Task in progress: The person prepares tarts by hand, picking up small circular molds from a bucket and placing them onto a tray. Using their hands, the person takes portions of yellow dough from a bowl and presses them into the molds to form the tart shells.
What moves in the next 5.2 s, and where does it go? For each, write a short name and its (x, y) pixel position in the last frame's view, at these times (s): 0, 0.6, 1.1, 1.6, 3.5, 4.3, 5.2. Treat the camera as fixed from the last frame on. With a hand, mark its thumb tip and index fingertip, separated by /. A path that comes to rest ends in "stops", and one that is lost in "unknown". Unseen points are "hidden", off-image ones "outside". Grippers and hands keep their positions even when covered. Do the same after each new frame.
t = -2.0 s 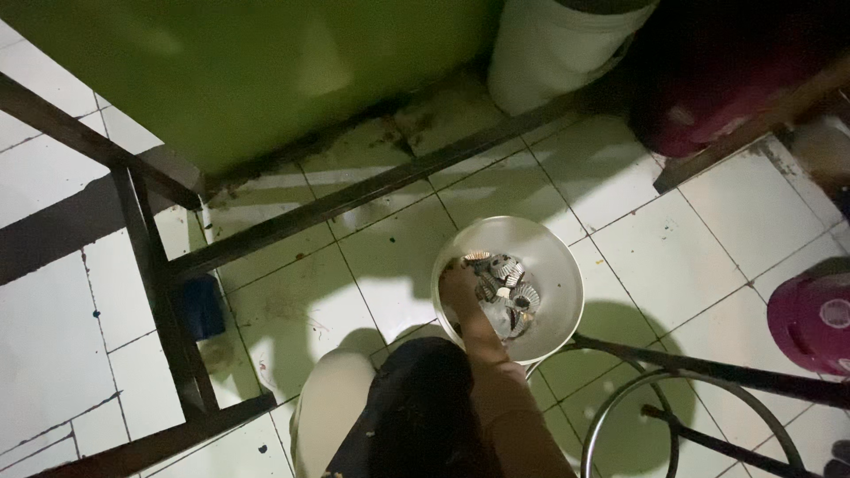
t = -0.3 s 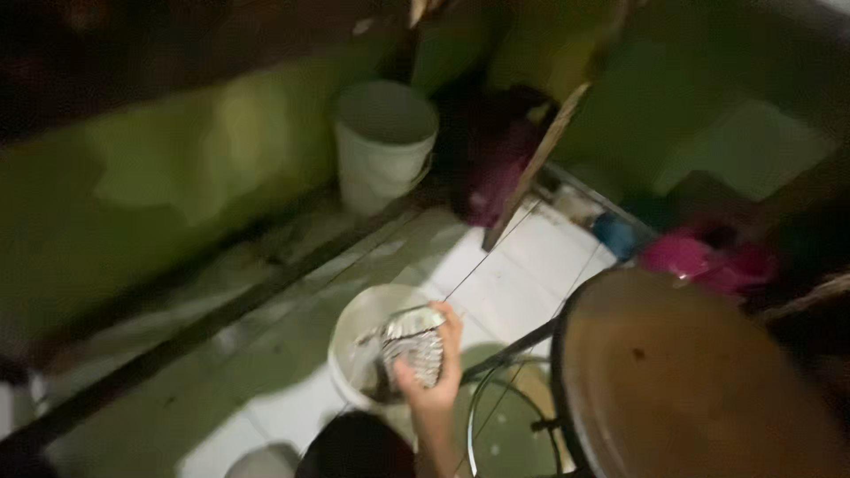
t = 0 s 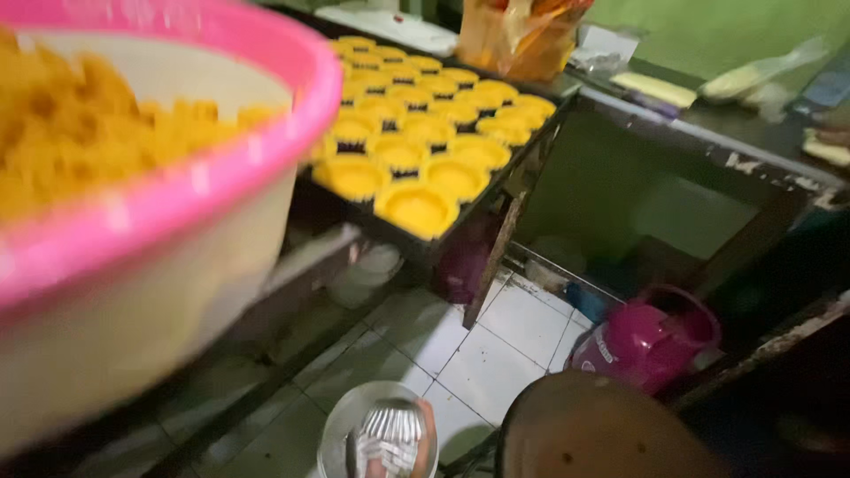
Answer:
stack of fluted metal tart molds: (420, 477) outside outside outside (226, 37) stops

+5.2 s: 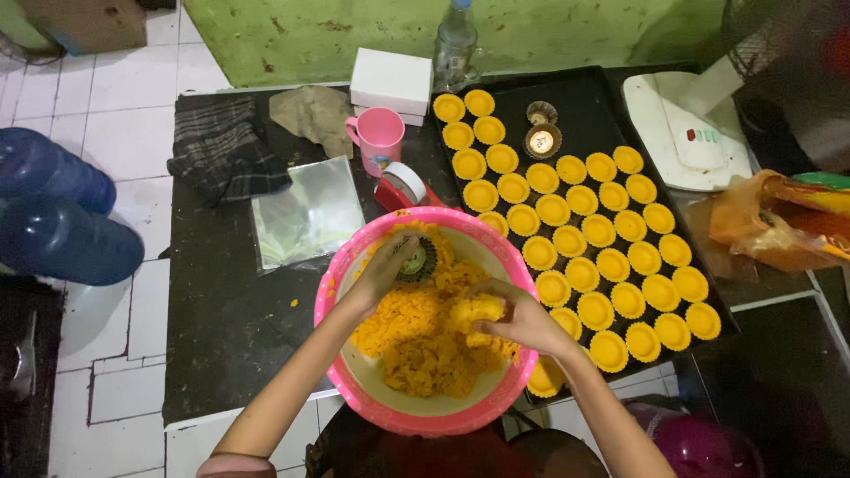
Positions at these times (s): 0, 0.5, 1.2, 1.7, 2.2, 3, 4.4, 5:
fluted metal tart mold: (416, 259) (416, 261) (420, 273) (424, 269) (423, 256) (434, 262) (441, 273) (443, 277)
lump of yellow dough: (478, 316) (478, 324) (428, 272) (423, 269) (424, 257) (434, 265) (441, 274) (442, 278)
left hand: (416, 245)/(425, 238) (418, 245)/(427, 240) (410, 236)/(433, 252) (442, 268)/(443, 245) (413, 244)/(428, 234) (450, 280)/(439, 247) (437, 268)/(441, 253) (430, 280)/(438, 252)
right hand: (473, 333)/(470, 301) (475, 325)/(468, 296) (426, 292)/(418, 255) (445, 264)/(437, 236) (473, 254)/(455, 232) (445, 260)/(448, 253) (432, 267)/(445, 268) (435, 271)/(451, 261)

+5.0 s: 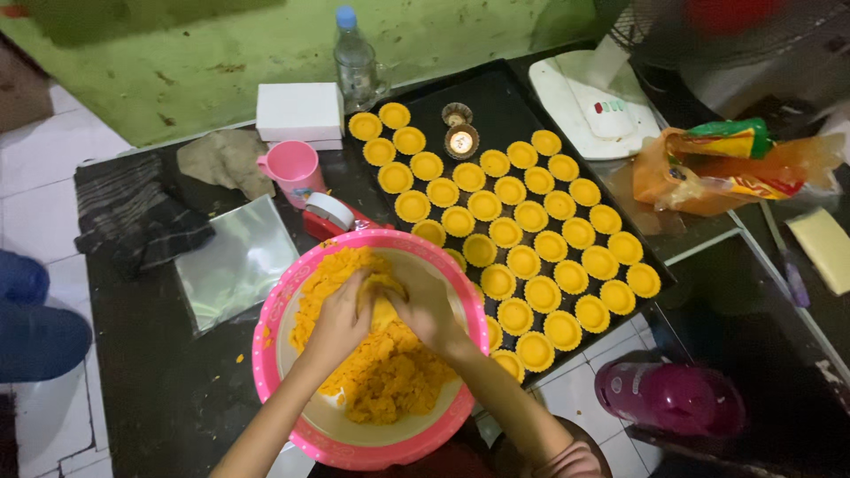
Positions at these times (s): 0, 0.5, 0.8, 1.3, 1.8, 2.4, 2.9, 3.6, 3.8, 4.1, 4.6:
fluted metal tart mold: (382, 299) (381, 304) (378, 306) (382, 302) (383, 299) (380, 304) (370, 304) (374, 313) (370, 311) (364, 304) (374, 310)
lump of yellow dough: (382, 300) (381, 305) (378, 306) (382, 302) (383, 299) (380, 304) (370, 304) (374, 313) (370, 311) (364, 304) (374, 310)
left hand: (371, 305)/(373, 275) (372, 296)/(375, 283) (364, 303)/(374, 288) (371, 305)/(377, 272) (370, 308)/(367, 258) (379, 311)/(370, 254) (377, 301)/(381, 293) (383, 309)/(384, 290) (358, 285)/(373, 277) (355, 276)/(380, 276) (361, 287)/(374, 281)
right hand: (372, 296)/(388, 281) (371, 294)/(386, 285) (375, 297)/(384, 288) (382, 290)/(391, 286) (378, 286)/(378, 272) (381, 295)/(389, 280) (374, 321)/(376, 268) (398, 281)/(386, 275) (380, 298)/(377, 273) (376, 310)/(381, 277) (400, 276)/(394, 287)

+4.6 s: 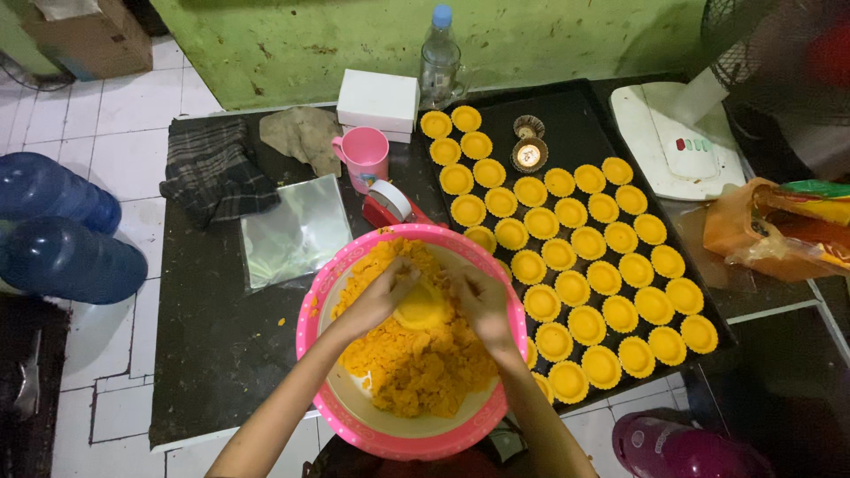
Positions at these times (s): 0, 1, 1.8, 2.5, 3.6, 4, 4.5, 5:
fluted metal tart mold: (420, 305) (418, 298) (415, 295) (421, 303) (418, 332) stops
lump of yellow dough: (420, 305) (418, 298) (415, 295) (421, 303) (418, 332) stops
left hand: (412, 280)/(424, 277) (416, 280)/(423, 278) (426, 292)/(433, 276) (415, 274)/(436, 273) (430, 274)/(440, 282) (432, 269)/(450, 279) (430, 265)/(445, 276) (429, 273)/(444, 283)
right hand: (451, 278)/(442, 287) (421, 316)/(432, 281) (443, 280)/(440, 271) (425, 301)/(434, 284) (412, 320)/(419, 304) (408, 326)/(417, 305) (424, 310)/(427, 299) (410, 319)/(418, 301)

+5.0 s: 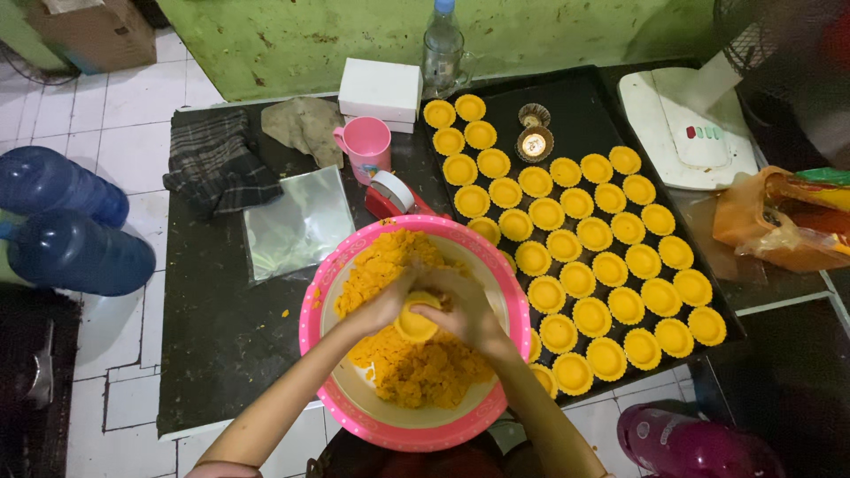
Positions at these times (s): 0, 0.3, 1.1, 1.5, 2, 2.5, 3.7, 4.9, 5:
fluted metal tart mold: (417, 317) (417, 322) (423, 296) (414, 313) (412, 333) (421, 326) (423, 311) (422, 291) (420, 291)
lump of yellow dough: (417, 317) (417, 322) (423, 296) (414, 313) (412, 333) (421, 326) (423, 311) (422, 291) (420, 291)
left hand: (430, 263)/(445, 274) (436, 265)/(458, 281) (407, 253)/(429, 268) (394, 256)/(427, 283) (419, 272)/(434, 291) (426, 267)/(447, 292) (425, 285)/(441, 291) (423, 264)/(431, 271) (419, 262)/(429, 273)
right hand: (411, 310)/(419, 292) (412, 309)/(410, 289) (414, 318)/(422, 270) (437, 292)/(427, 287) (428, 311)/(422, 309) (431, 296)/(431, 293) (442, 284)/(439, 288) (419, 312)/(433, 272) (421, 313)/(434, 277)

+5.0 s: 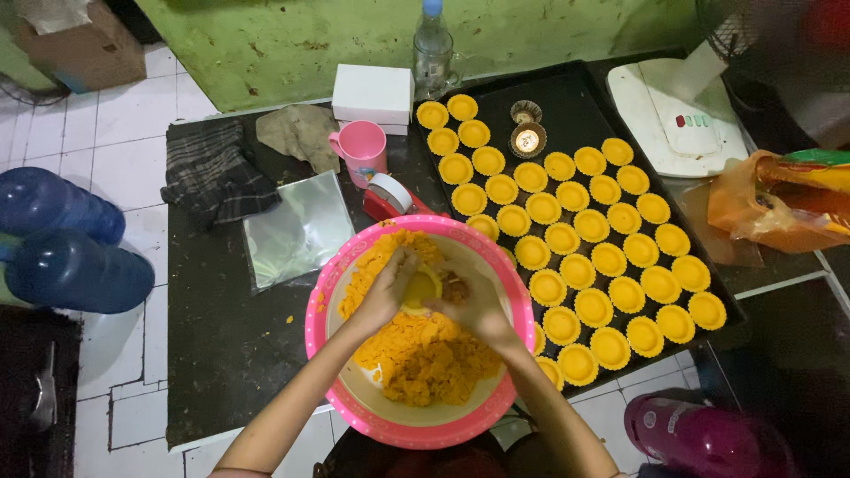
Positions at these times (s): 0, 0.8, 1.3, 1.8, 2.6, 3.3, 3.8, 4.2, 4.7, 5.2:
fluted metal tart mold: (420, 289) (426, 285) (566, 130) (563, 134) (556, 141) stops
fluted metal tart mold: hidden hidden hidden (527, 139) (389, 260) (388, 259) (397, 266) (392, 265) (406, 267) (403, 265)
lump of yellow dough: (420, 289) (426, 285) (566, 130) (563, 134) (556, 141) stops
lump of yellow dough: hidden hidden hidden hidden hidden hidden (394, 262) (400, 277) (405, 275) (410, 273)
left hand: (417, 261)/(427, 272) (397, 250)/(430, 257) (392, 295)/(413, 274) (407, 281)/(423, 265) (366, 233)/(400, 236) (370, 232)/(402, 238) (382, 239)/(416, 248) (408, 254)/(415, 259) (424, 284)/(420, 259) (407, 252)/(418, 250)
right hand: (421, 311)/(433, 276) (415, 315)/(420, 262) (544, 146)/(564, 117) (533, 137)/(541, 133) (429, 252)/(422, 242) (450, 374)/(434, 339) (411, 283)/(401, 257) (423, 281)/(413, 273) (418, 283)/(406, 251) (416, 279)/(420, 235)

